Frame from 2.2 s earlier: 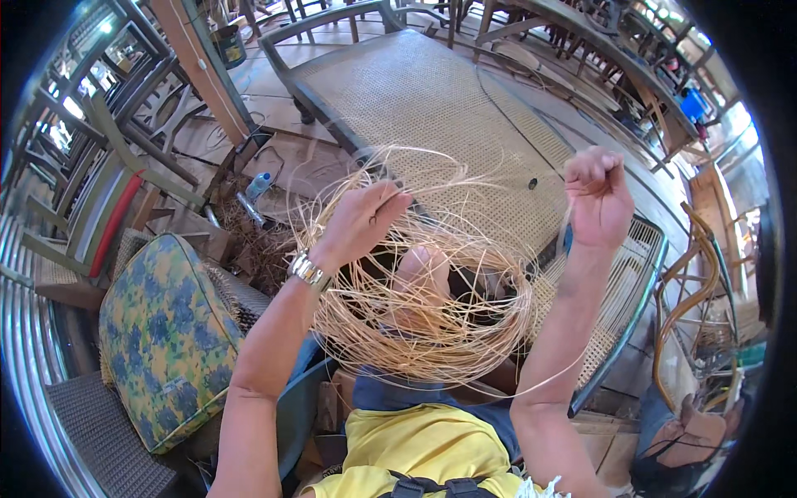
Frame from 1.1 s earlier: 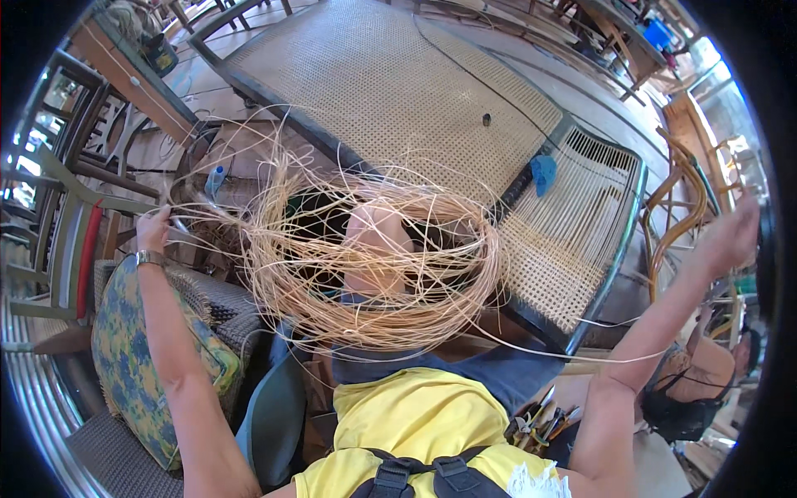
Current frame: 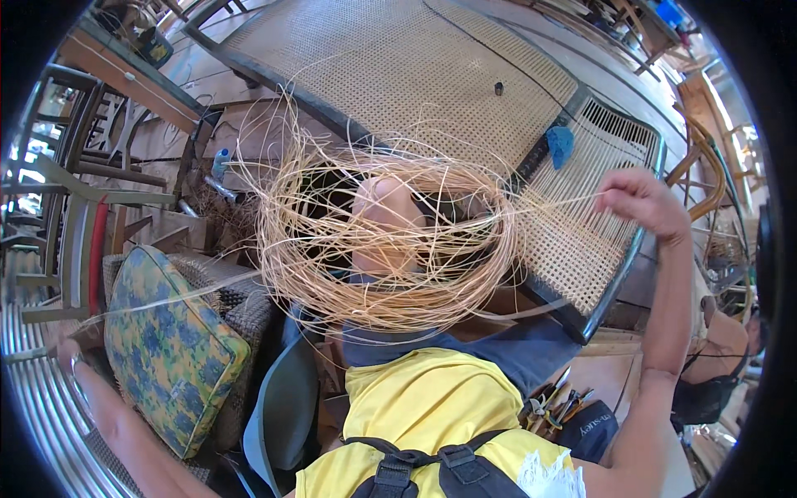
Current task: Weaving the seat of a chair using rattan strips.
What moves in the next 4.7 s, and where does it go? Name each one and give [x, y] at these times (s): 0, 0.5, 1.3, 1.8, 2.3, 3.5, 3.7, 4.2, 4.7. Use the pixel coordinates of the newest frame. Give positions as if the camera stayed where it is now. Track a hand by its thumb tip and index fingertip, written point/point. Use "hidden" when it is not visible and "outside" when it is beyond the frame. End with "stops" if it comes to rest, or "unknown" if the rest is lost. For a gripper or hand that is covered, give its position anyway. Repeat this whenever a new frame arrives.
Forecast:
single long rattan strip: [374, 239] [283, 406] [230, 220] [210, 222] [257, 347] hidden hidden hidden [610, 299]
left hand: [60, 332]/[63, 347] [90, 168]/[94, 140] [168, 247]/[182, 261] [157, 256]/[168, 267] [157, 173]/[153, 139] [57, 313]/[52, 310] [57, 305]/[58, 300] [328, 210]/[322, 210] [184, 104]/[180, 115]
right hand: [605, 198]/[603, 212] [511, 146]/[514, 142] [374, 185]/[367, 194] [464, 131]/[470, 136] [384, 163]/[380, 162] [500, 173]/[494, 178] [547, 127]/[556, 118] [560, 248]/[559, 248] [661, 302]/[667, 305]

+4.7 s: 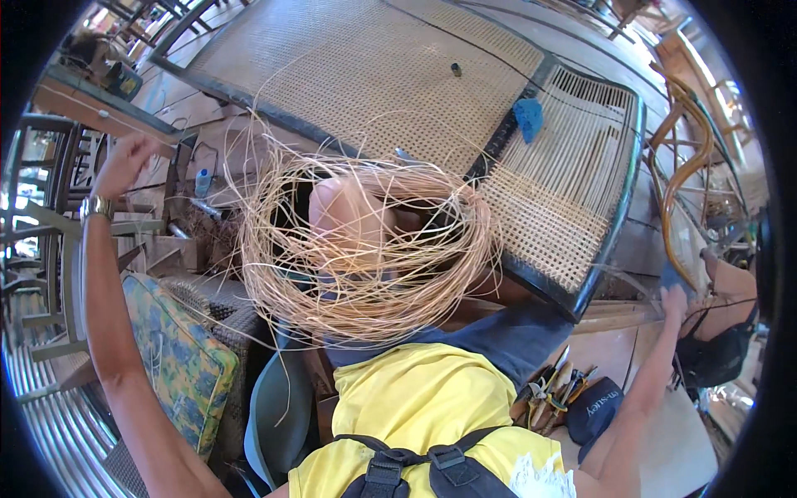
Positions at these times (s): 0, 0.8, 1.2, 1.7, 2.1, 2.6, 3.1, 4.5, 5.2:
coiled bundle of rattan strips: [367, 247] [367, 247] [349, 228] [178, 165] [67, 303] [131, 391] [137, 370] stops
single long rattan strip: [616, 276] [662, 277] [654, 332] [466, 333] [226, 297] [370, 337] [358, 326] [506, 216] [424, 248]
left hand: [161, 141]/[159, 150] [537, 285]/[537, 229] [441, 249]/[441, 221] [90, 118]/[93, 127] [73, 386]/[58, 392] [185, 440]/[187, 418] [216, 364]/[177, 319] [374, 144]/[378, 146] [427, 157]/[432, 159]
right hand: [671, 276]/[678, 278] [725, 282]/[722, 269] [711, 239]/[701, 215] [673, 226]/[660, 218] [259, 213]/[268, 234] [577, 109]/[565, 104] [642, 210]/[635, 200] [627, 291]/[624, 297] [534, 178]/[535, 164]

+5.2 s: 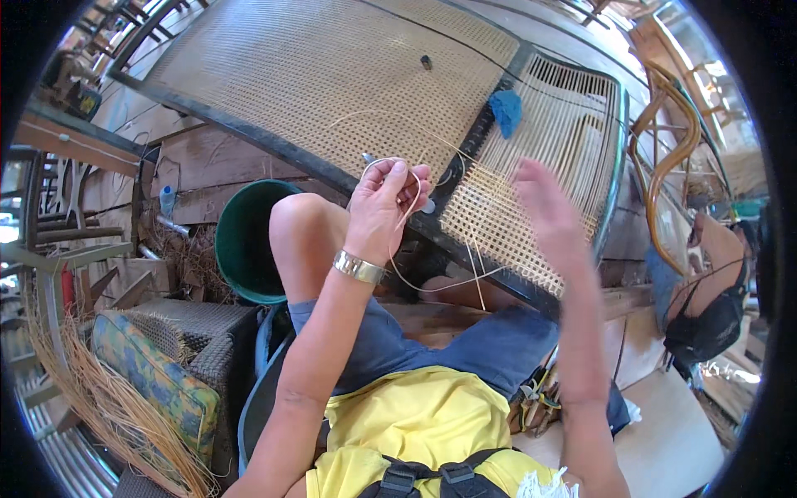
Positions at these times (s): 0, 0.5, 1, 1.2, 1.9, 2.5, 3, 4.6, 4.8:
single long rattan strip: [401, 268] [410, 208] [389, 235] [385, 252] [371, 260] [408, 230] [429, 215] [489, 285] [507, 286]
yellow and green pruning shears: [541, 419] [541, 419] [541, 419] [541, 419] [541, 419] hidden hidden [557, 397] [523, 350]
left hand: [399, 164]/[405, 166] [327, 164]/[334, 159] [228, 181]/[232, 181] [209, 197]/[216, 199] [180, 232]/[184, 239] [368, 278]/[367, 254] [286, 179]/[293, 162] [435, 255]/[446, 255] [447, 257]/[461, 256]
right hand: [523, 184]/[522, 166] [484, 239]/[476, 241] [522, 289]/[522, 296] [520, 286]/[519, 291] [535, 282]/[535, 284] [460, 272]/[457, 272] [464, 259]/[461, 260] [537, 424]/[541, 395] [508, 360]/[479, 338]

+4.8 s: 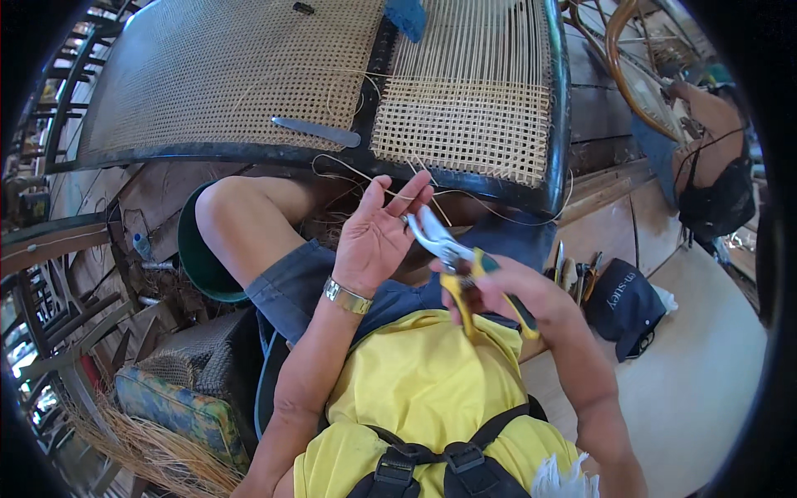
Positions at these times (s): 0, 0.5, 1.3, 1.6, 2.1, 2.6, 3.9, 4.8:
single long rattan strip: [455, 190] [434, 209] [397, 211] [408, 210] [341, 182] [353, 194] [231, 331] [341, 172]
yellow and green pruning shears: [463, 264] [484, 254] [495, 281] [552, 299] [440, 311] [413, 254] [325, 350] [650, 280]
left hand: [371, 184]/[387, 177] [401, 207]/[415, 218] [333, 179]/[353, 182] [330, 180]/[343, 178] [320, 183]/[322, 183] [331, 196]/[332, 194] [247, 317]/[254, 315] [90, 195]/[96, 192]
right hand: [481, 277]/[445, 261] [505, 290]/[467, 253] [576, 292]/[507, 269] [587, 306]/[555, 274] [481, 335]/[457, 262] [425, 255]/[415, 241] [454, 260]/[423, 254] [603, 246]/[586, 236]

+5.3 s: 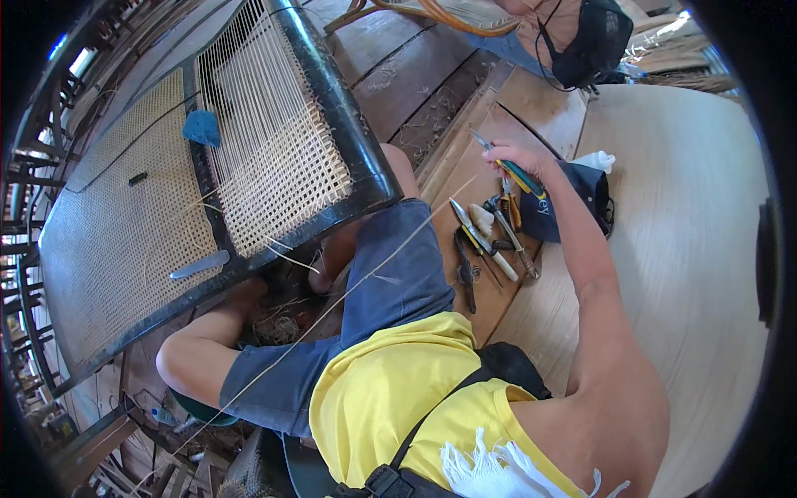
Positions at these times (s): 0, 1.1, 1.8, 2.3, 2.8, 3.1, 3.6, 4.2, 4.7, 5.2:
single long rattan strip: [318, 321] [314, 366] [201, 386] hidden hidden hidden [154, 235] [98, 270] [133, 308] [136, 281]
yellow and green pruning shears: [508, 166] [498, 264] stops
blue sponge: [202, 128] [202, 128] [189, 115] hidden [179, 90] [173, 148] [106, 202] [199, 101] [126, 280] [228, 74]
left hand: [96, 432]/[96, 427] [112, 439]/[114, 437] [114, 331]/[116, 334] [36, 131]/[39, 121] [53, 376]/[58, 377] [74, 304]/[74, 302] [117, 237]/[108, 221] [86, 392]/[87, 381] [147, 307]/[147, 299] [152, 487]/[148, 482]
right hand: [485, 153]/[490, 159] [400, 149]/[400, 131] [180, 108]/[189, 101] unknown

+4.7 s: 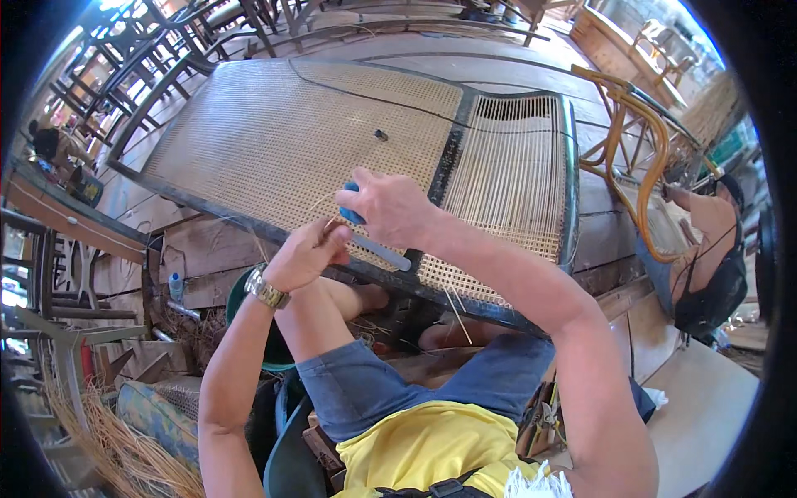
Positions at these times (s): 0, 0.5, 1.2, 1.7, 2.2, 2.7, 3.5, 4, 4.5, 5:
single long rattan strip: [326, 224] [325, 201] [323, 220] [321, 238] [412, 284] [357, 275] [499, 358] [511, 273] [448, 299] [442, 326]
blue sponge: [351, 203] [517, 148] [436, 129] [449, 139] stops
left hand: [345, 239]/[338, 229] [115, 315]/[116, 308] [149, 285]/[146, 286] [309, 245]/[313, 246] [302, 301]/[306, 312] [337, 284]/[341, 287] [427, 370]/[423, 375] [362, 288]/[362, 296] [361, 324]/[359, 334] [310, 287]/[304, 292]
right hand: [369, 206]/[358, 198] [528, 153]/[522, 144] [424, 141]/[449, 120] [379, 165]/[378, 146] [569, 251]/[567, 252] unknown

